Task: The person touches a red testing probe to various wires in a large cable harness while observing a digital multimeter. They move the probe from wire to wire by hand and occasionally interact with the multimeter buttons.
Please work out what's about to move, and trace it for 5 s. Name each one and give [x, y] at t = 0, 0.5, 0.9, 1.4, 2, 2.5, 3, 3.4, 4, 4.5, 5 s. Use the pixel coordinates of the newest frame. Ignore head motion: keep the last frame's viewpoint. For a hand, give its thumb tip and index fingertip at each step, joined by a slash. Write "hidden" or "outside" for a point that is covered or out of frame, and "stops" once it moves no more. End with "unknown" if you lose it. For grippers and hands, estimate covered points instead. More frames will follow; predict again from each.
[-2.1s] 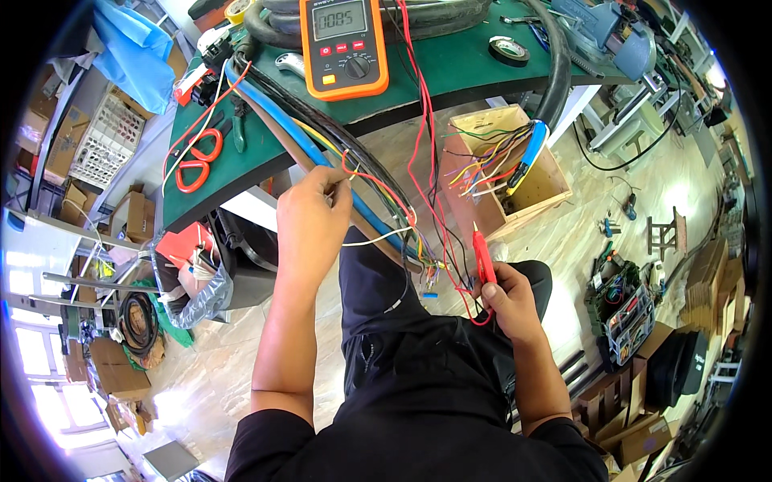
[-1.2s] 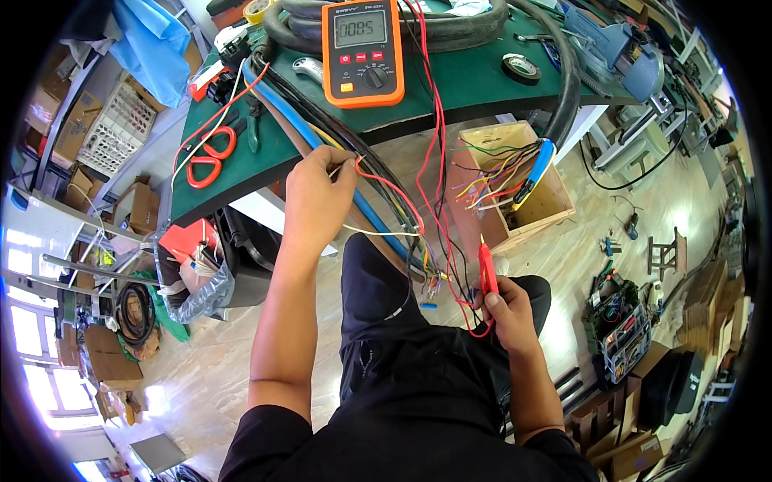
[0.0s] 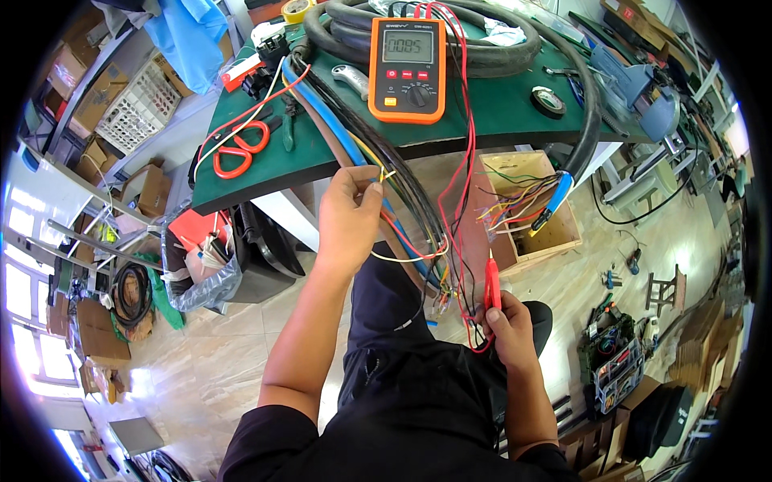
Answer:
red test probe clip: [492, 284] [493, 282] [479, 279] [424, 256] [420, 250] [419, 237] [429, 227] [455, 231] [457, 243] [443, 241] [431, 241]
red and white wire pair: [404, 243] [395, 230] [397, 243] [365, 285] [361, 266] [345, 248] [364, 231] [354, 219] [383, 191] [357, 231] [357, 227]
multicolored harness wire bundle: [439, 275] [439, 275] [439, 275] [425, 270] [428, 264] [425, 254] [425, 253] [431, 262] [426, 259] [427, 257] [415, 253]
left hand: [376, 184]/[376, 173] [344, 162]/[346, 154] [314, 173]/[329, 160] [297, 240]/[308, 221] [363, 284]/[332, 245] [415, 320]/[418, 310] [404, 253]/[397, 235] [398, 222]/[394, 221] [403, 196]/[384, 203] [350, 218]/[360, 231] [355, 215]/[368, 229]
right hand: [488, 310]/[479, 300] [484, 311]/[478, 298] [450, 301]/[454, 293] [406, 283]/[400, 264] [406, 275]/[400, 255] [406, 267]/[399, 242] [416, 262]/[409, 245] [437, 256]/[432, 240] [419, 264]/[440, 254] [425, 265]/[435, 255] [416, 260]/[430, 254]

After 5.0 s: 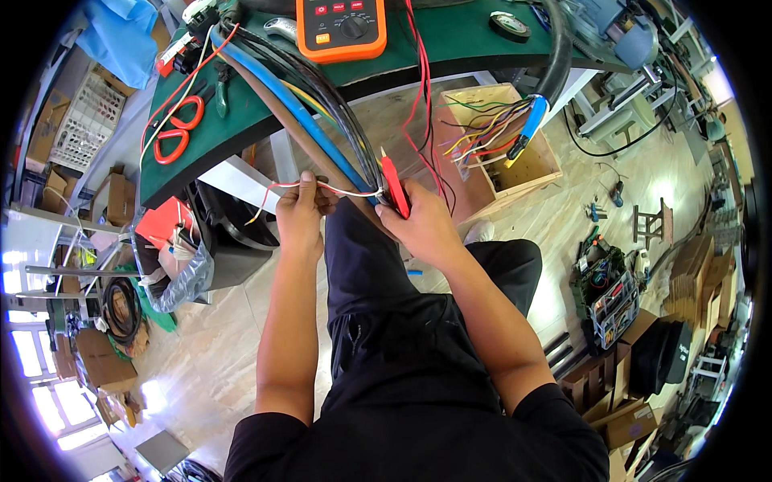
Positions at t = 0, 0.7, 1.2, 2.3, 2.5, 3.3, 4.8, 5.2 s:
red test probe clip: [394, 186] [406, 204] [436, 222] [492, 275] [505, 275] [539, 262] [535, 224] [539, 231]
red and white wire pair: [308, 183] [326, 199] [387, 215] stops
multicolored harness wire bundle: [381, 201] [392, 214] [403, 222] [457, 257] [456, 250] [445, 240] [416, 236] [412, 249]
left hand: [307, 172]/[325, 184] [315, 196]/[336, 198] [417, 223]/[417, 210] [448, 226]/[466, 223] [470, 271]/[452, 271] [458, 256]/[455, 251] [457, 244]/[447, 252] [452, 244]/[448, 245]
right hand: [381, 209]/[396, 200] [389, 235]/[398, 221] [425, 249]/[419, 230] [467, 301]/[463, 288] [480, 299]/[473, 287] [530, 280]/[505, 277] [504, 239]/[492, 228] [501, 245]/[493, 235]

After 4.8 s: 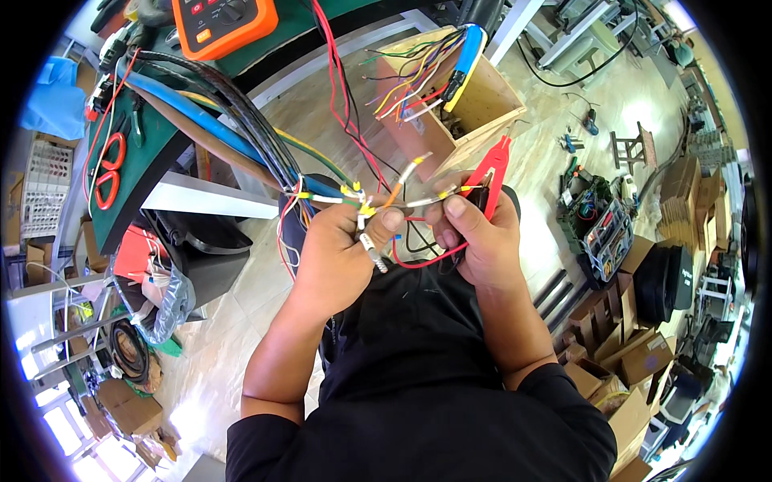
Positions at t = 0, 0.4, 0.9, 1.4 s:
red test probe clip: [490, 172] [497, 181] [495, 188] [501, 198]
multicolored harness wire bundle: [352, 214] [348, 231] [407, 260] [401, 268]
left hand: [400, 214]/[394, 223] [391, 216]/[390, 217] [420, 258]/[424, 245] [412, 257]/[417, 242]
right hand: [453, 198]/[439, 187] [451, 206]/[441, 194] [463, 197]/[459, 208] [470, 209]/[465, 210]

